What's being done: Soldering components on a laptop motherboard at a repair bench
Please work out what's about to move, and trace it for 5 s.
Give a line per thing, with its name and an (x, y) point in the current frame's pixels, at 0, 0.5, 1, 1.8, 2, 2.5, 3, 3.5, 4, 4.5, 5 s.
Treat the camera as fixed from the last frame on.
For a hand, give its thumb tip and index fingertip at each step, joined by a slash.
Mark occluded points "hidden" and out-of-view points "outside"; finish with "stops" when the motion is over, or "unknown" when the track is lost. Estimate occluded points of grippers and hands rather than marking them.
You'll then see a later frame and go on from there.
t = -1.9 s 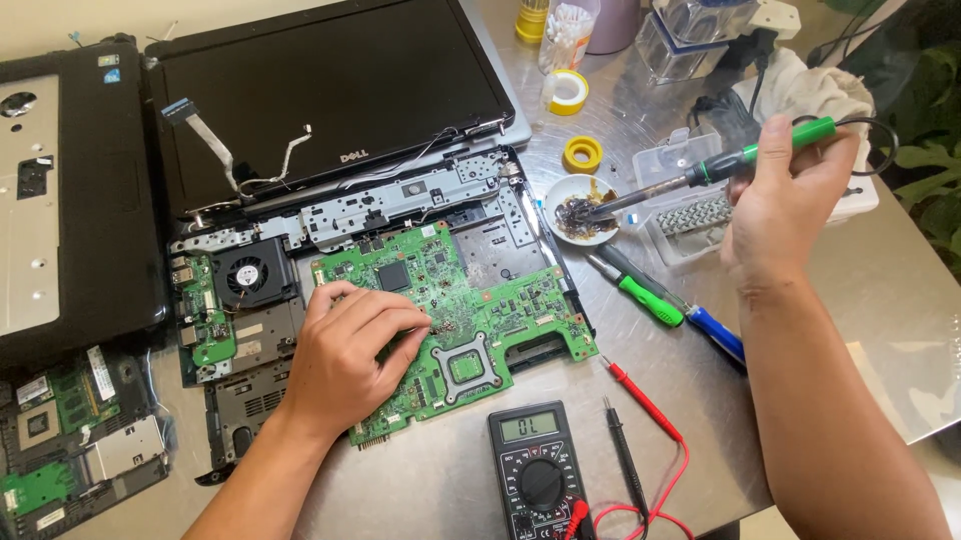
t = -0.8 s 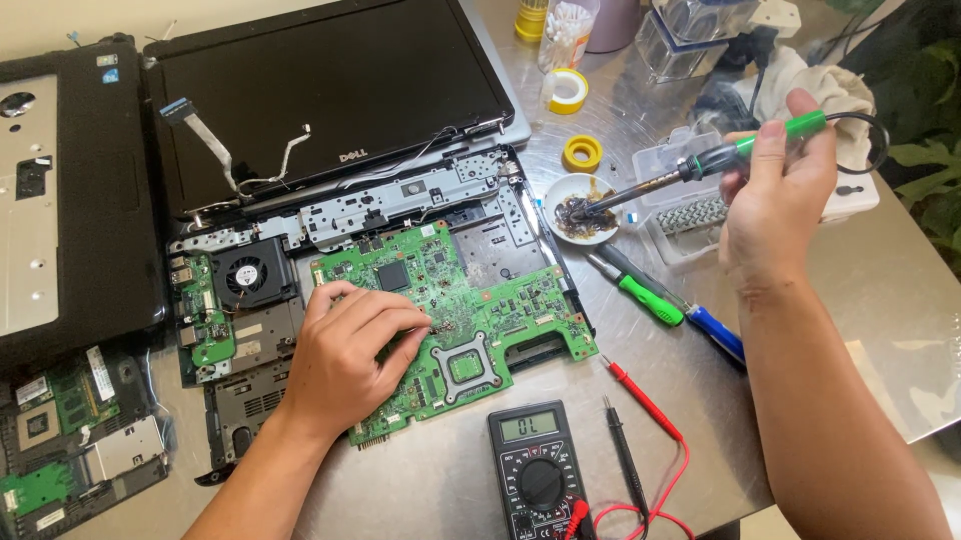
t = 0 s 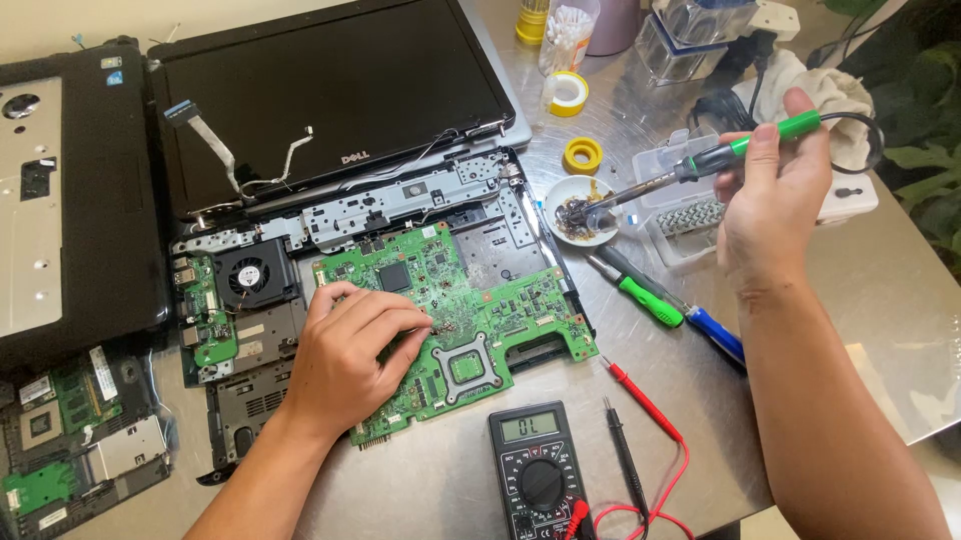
green-handled soldering iron: (701, 165) (701, 169) (733, 153) (718, 165) (714, 167) (729, 159) (655, 195) (592, 244) (588, 244) stops
short thin piece of wire: (437, 327) (437, 327) (434, 329) (434, 326) (434, 326) (433, 325) (412, 307) (421, 314) (418, 314) (422, 319) (428, 326)
left hand: (430, 327)/(425, 323) (428, 327)/(425, 324) (427, 330)/(425, 326) (424, 329)/(423, 327) (426, 329)/(424, 327) (424, 329)/(422, 326) (404, 314)/(405, 311) (414, 319)/(411, 314) (410, 319)/(408, 317) (415, 323)/(413, 320) (422, 328)/(420, 325)
right hand: (768, 124)/(788, 95) (759, 120)/(780, 130) (831, 115)/(832, 96) (797, 121)/(805, 109) (796, 125)/(799, 116) (814, 121)/(815, 112) (731, 159)/(698, 173) (653, 193)/(658, 198) (651, 195)/(658, 198) stops

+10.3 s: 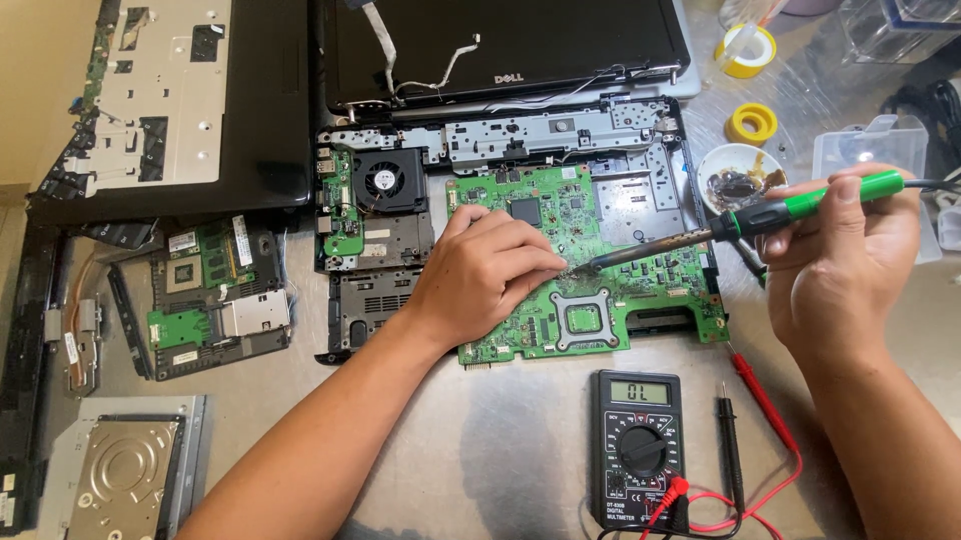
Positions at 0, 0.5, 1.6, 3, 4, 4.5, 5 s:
green-handled soldering iron: (737, 224) (734, 226) (941, 171) (931, 171) stops
right hand: (842, 178)/(850, 181) (841, 180)/(847, 184) outside outside outside outside outside

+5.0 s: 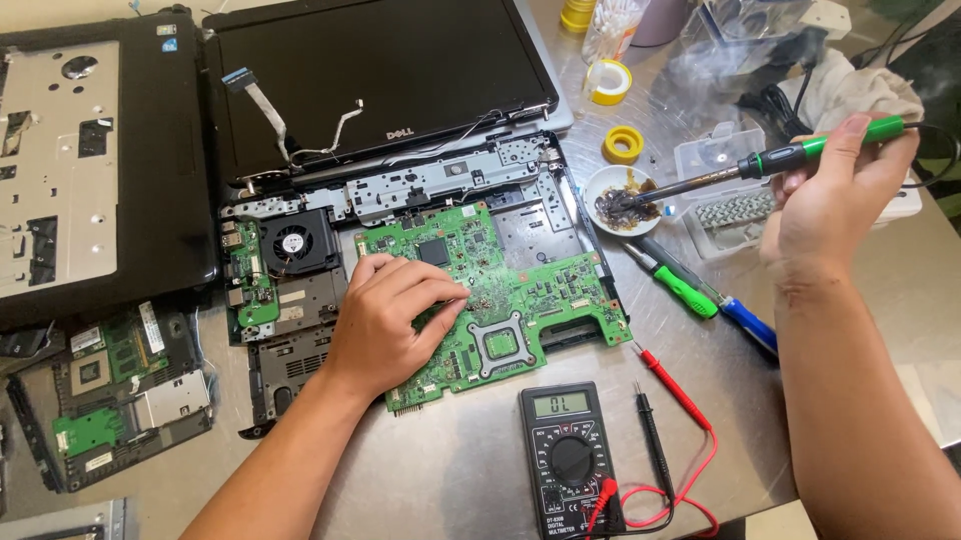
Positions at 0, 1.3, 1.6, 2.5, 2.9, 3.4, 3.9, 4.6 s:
right hand: (858, 118)/(856, 129) (838, 108)/(854, 112) (867, 119)/(891, 87) (848, 124)/(841, 110) (852, 123)/(841, 115) (856, 126)/(849, 123) (861, 126)/(855, 129) (851, 117)/(848, 131)

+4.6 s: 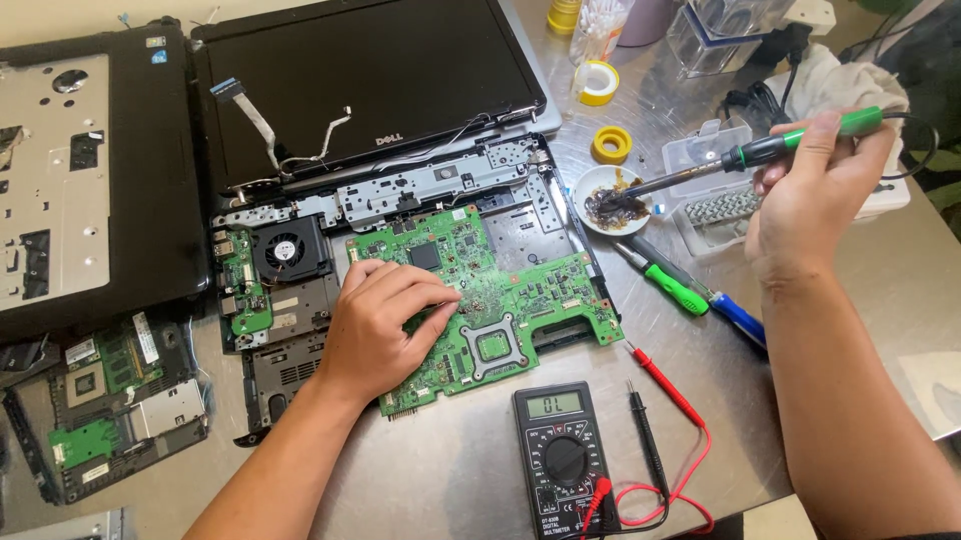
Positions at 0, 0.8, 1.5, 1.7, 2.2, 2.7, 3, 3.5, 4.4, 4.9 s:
short thin piece of wire: (466, 300) (465, 301) (465, 301) (466, 300) (466, 300) (465, 300) (465, 300) (465, 300) (537, 265) (621, 179)
left hand: (458, 305)/(455, 299) (458, 305)/(455, 299) (458, 305)/(455, 300) (458, 305)/(456, 299) (458, 305)/(455, 300) (457, 305)/(454, 300) (457, 303)/(455, 299) (457, 305)/(455, 300) (522, 266)/(527, 265) (609, 179)/(619, 175)
right hand: (833, 112)/(831, 126) (824, 113)/(845, 118) (830, 113)/(842, 120) (830, 115)/(843, 122) (829, 116)/(840, 118) (838, 114)/(850, 116) (841, 115)/(852, 119) (832, 111)/(844, 109) (832, 98)/(843, 104) (847, 102)/(862, 115)

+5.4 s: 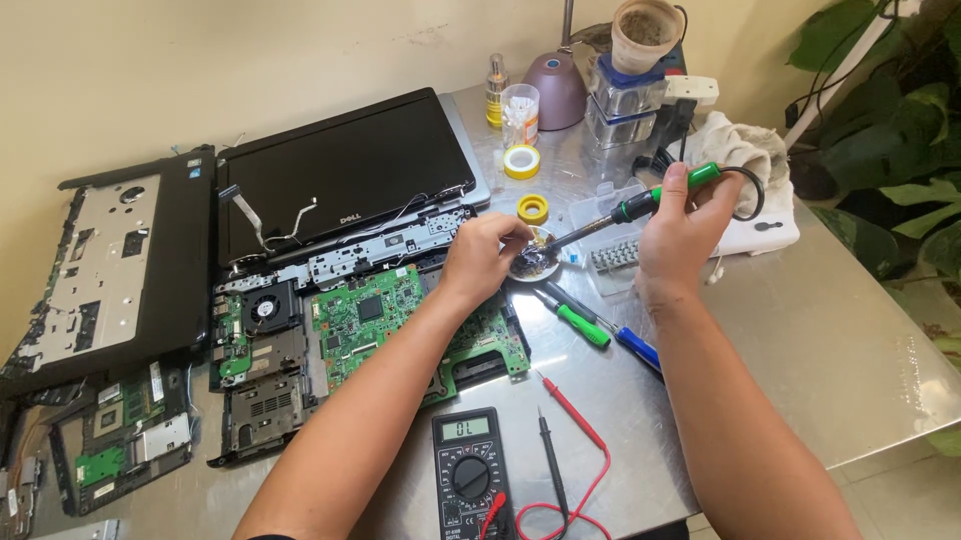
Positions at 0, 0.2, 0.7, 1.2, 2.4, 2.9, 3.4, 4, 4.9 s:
short thin piece of wire: (533, 243) (532, 244) (517, 258) (521, 258) (521, 254) (526, 256) (526, 258) (527, 260) (507, 252)
left hand: (523, 241)/(530, 237) (525, 240)/(530, 238) (506, 259)/(506, 258) (508, 261)/(508, 258) (506, 254)/(508, 256) (511, 259)/(513, 256) (513, 260)/(515, 257) (514, 262)/(515, 258) (495, 254)/(500, 246)

